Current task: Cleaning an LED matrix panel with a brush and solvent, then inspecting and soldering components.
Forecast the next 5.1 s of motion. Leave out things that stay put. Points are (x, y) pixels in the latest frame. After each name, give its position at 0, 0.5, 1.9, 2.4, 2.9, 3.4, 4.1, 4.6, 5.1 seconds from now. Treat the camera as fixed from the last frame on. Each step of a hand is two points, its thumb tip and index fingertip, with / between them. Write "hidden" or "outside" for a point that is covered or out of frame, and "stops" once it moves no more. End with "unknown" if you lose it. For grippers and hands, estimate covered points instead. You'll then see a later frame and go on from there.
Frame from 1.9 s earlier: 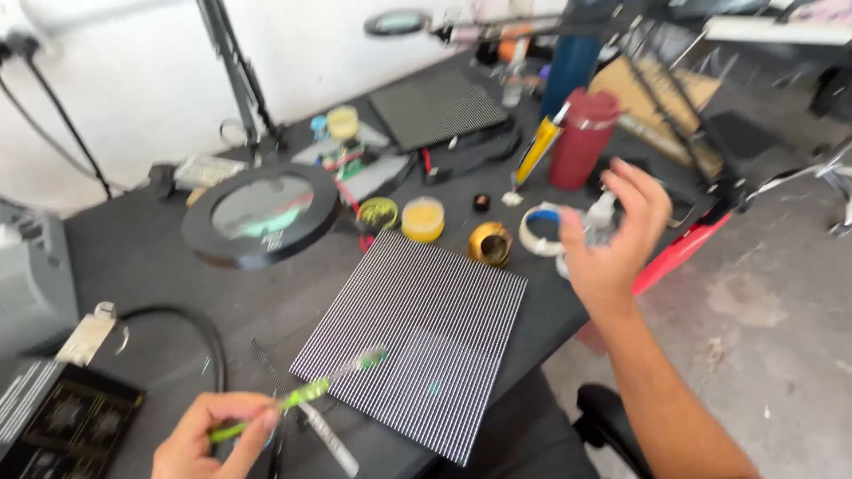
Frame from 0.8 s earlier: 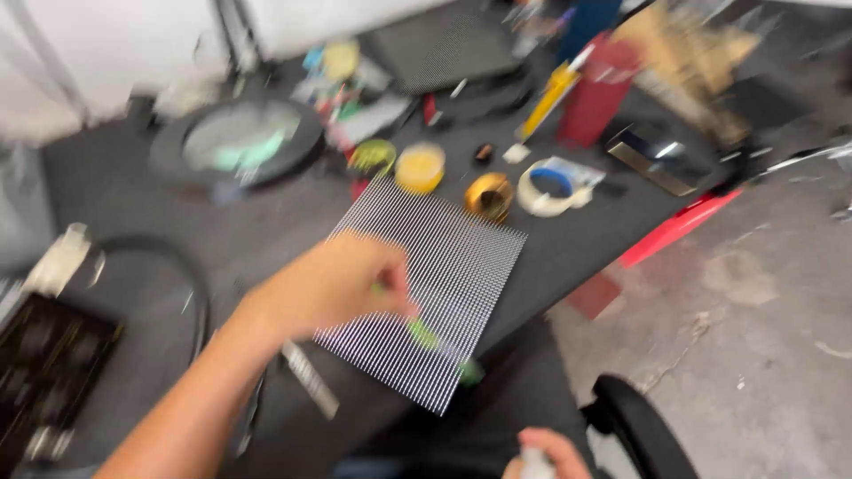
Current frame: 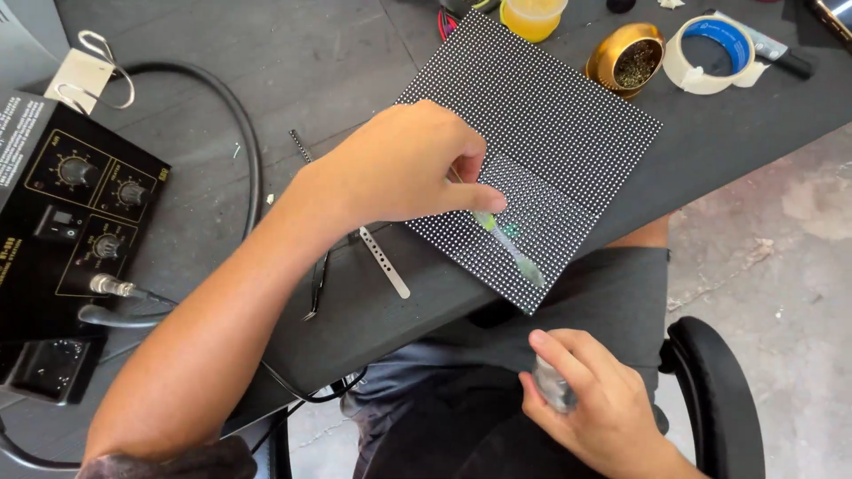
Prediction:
green toothbrush: (482, 217) (497, 232) (508, 218) (513, 242) (512, 223) (507, 220) (514, 243) (521, 250) (513, 241)
clear spray bottle: (552, 382) (590, 381) (754, 120) stops
left hand: (500, 205)/(448, 192) (498, 187)/(474, 200) (526, 183)/(507, 193) (525, 185)/(511, 191) (526, 179)/(509, 195) (523, 174)/(506, 191) (530, 182)/(512, 199) (534, 193)/(513, 209) (528, 191)/(503, 207)
right hand: (527, 370)/(540, 336) (555, 381)/(582, 349) (578, 212)/(565, 188) (573, 215)/(562, 188) (572, 216)/(561, 189) (571, 214)/(561, 187) (584, 224)/(575, 196) stops

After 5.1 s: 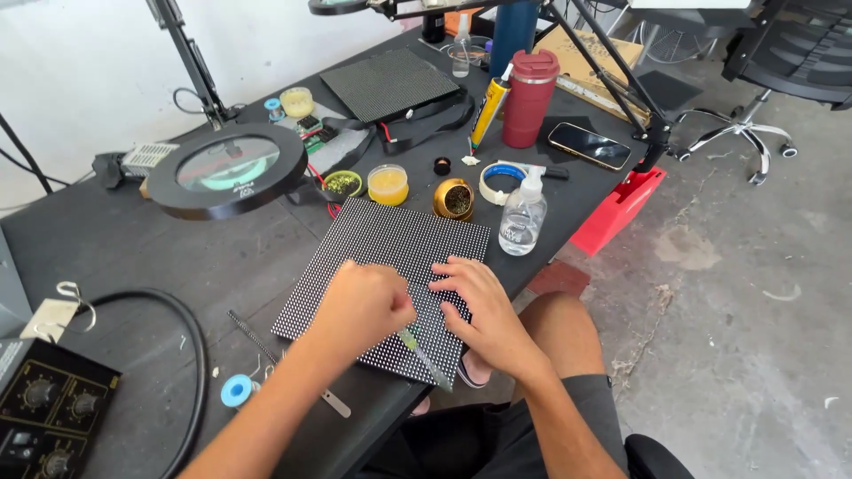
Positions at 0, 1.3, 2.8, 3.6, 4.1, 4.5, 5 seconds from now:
green toothbrush: (405, 337) (405, 309) (408, 309) (401, 332) (401, 331) (405, 325) (404, 335)
clear spray bottle: (523, 216) (535, 261) (505, 430) (516, 197) stops
left hand: (404, 298)/(388, 314) (394, 266)/(391, 305) (390, 266)/(368, 309) (396, 307)/(371, 318) (396, 298)/(380, 310) (403, 295)/(390, 307) (401, 293)/(387, 307)
right hand: (441, 304)/(429, 290) (508, 247)/(560, 196) (466, 445)/(455, 387) (489, 199)/(538, 157) (416, 305)/(409, 281) stops

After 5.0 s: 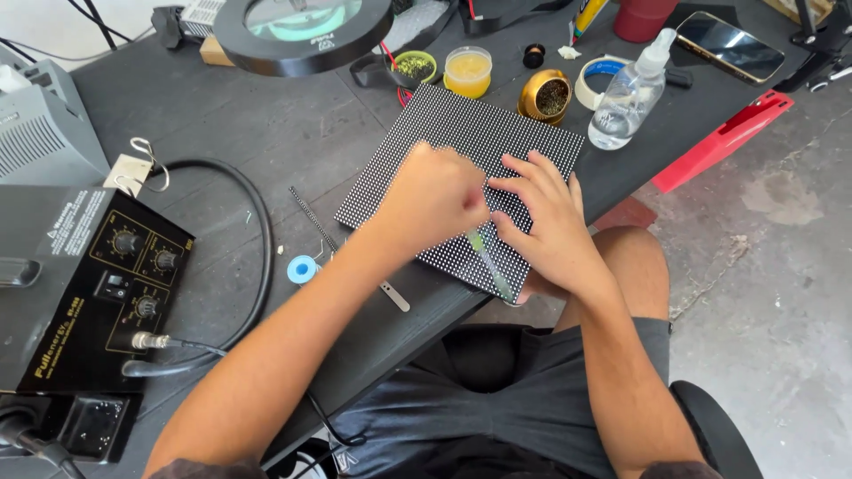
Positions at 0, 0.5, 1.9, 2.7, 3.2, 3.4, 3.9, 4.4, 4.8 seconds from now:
green toothbrush: (474, 239) (480, 239) (483, 251) (364, 163) (307, 155) (322, 167) stops
silver tweezers: (387, 287) (387, 287) (387, 287) (387, 287) (387, 287) (387, 287) (402, 287) (472, 208) (511, 215)
left hand: (480, 193)/(464, 206) (482, 195)/(464, 212) (484, 204)/(470, 211) (379, 145)/(325, 152) (305, 158)/(280, 155) (310, 184)/(295, 168) (372, 280)/(374, 284) (464, 245)/(453, 217) (497, 237)/(471, 211)
right hand: (495, 214)/(490, 186) (496, 214)/(491, 186) (491, 216)/(489, 187) (496, 211)/(491, 188) (502, 211)/(495, 187) (504, 208)/(498, 186) (522, 209)/(512, 193) (536, 285)/(515, 226) (532, 262)/(514, 265)

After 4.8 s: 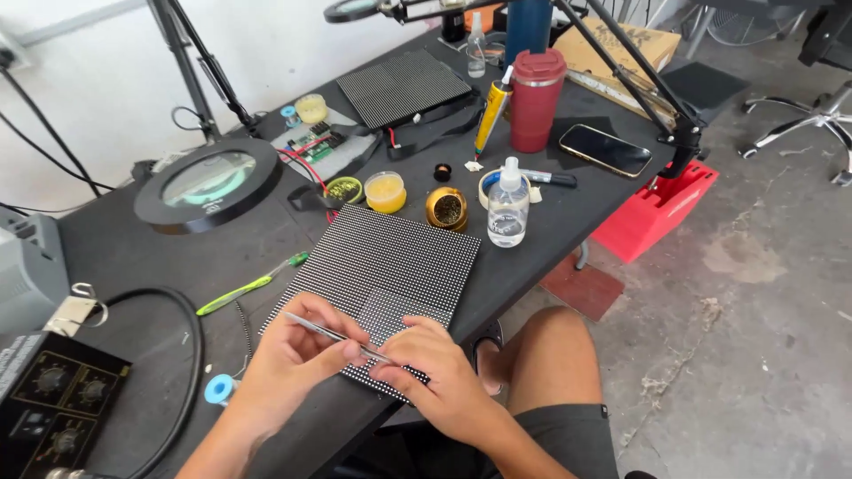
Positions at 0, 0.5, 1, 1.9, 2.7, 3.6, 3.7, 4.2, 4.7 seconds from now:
silver tweezers: (335, 337) (352, 343) (401, 326) hidden (348, 323) (319, 311) (330, 315) (345, 303) (333, 319)
left hand: (356, 349)/(332, 327) (364, 372)/(348, 349) (400, 363)/(386, 362) (379, 322)/(359, 322) (386, 345)/(399, 340) (379, 354)/(380, 342) (385, 353)/(386, 344) (379, 326)/(392, 331) (382, 348)/(377, 345)
right hand: (381, 371)/(375, 373) (383, 381)/(384, 402) (407, 377)/(403, 385) (400, 337)/(395, 344) (416, 349)/(416, 365) (436, 324)/(422, 332) (431, 320)/(415, 320) (434, 320)/(404, 322) (404, 343)/(401, 356)

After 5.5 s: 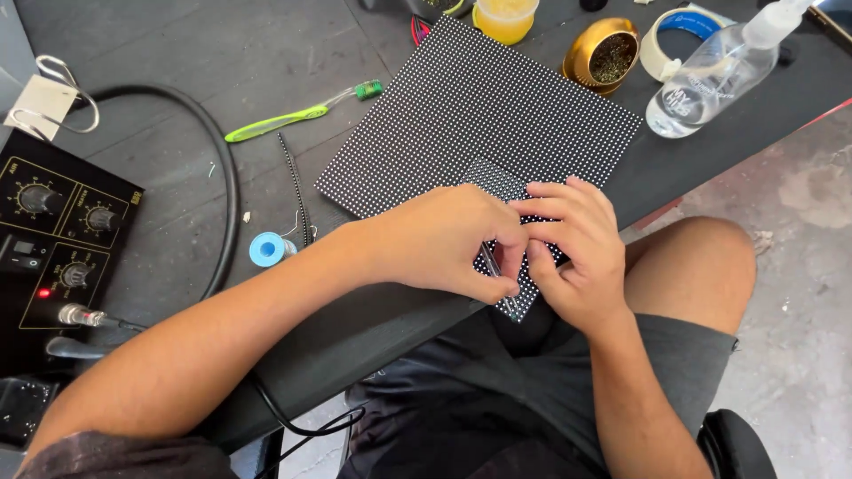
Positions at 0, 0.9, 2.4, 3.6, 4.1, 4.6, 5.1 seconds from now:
silver tweezers: (490, 259) (491, 264) (489, 263) (489, 263) (490, 265) (490, 264) (518, 251)
right hand: (527, 235)/(520, 238) (530, 234)/(519, 236) (528, 234)/(518, 236) (528, 234)/(518, 236) (527, 233)/(516, 237) (527, 233)/(516, 236) (547, 244)/(525, 238)

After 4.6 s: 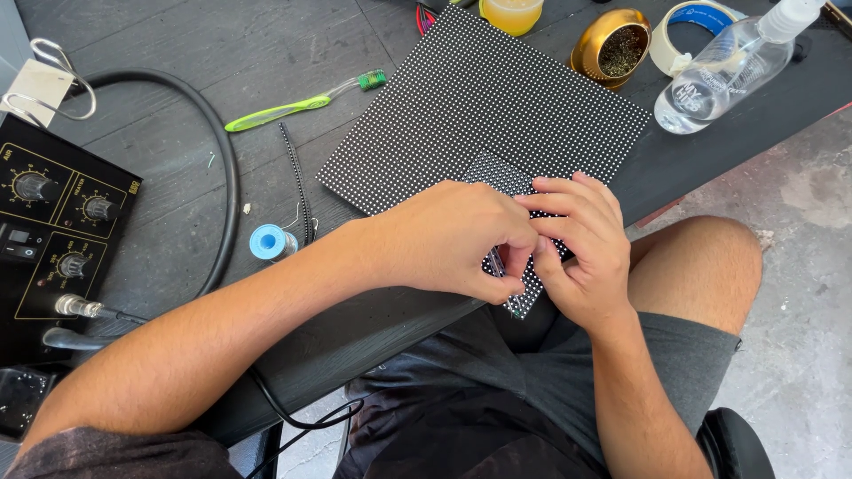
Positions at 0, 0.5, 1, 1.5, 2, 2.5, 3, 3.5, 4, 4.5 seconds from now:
silver tweezers: (497, 262) (526, 250) (567, 234) (602, 249) (586, 217) (547, 231) (501, 280) (485, 280) (472, 255) (474, 278)
left hand: (523, 285)/(510, 279) (530, 284)/(518, 274) (592, 258)/(597, 223) (630, 297)/(665, 212) (618, 247)/(615, 235) (615, 272)/(603, 260) (561, 289)/(543, 287) (531, 284)/(528, 290) (521, 277)/(517, 265) (509, 301)/(510, 293)
right hand: (534, 231)/(523, 234) (555, 243)/(532, 237) (609, 279)/(558, 280) (681, 326)/(588, 326) (655, 365)/(591, 366) (610, 250)/(574, 242) (577, 230)/(562, 233) (571, 227)/(556, 229) (552, 223)/(540, 224) (551, 219)/(537, 222)

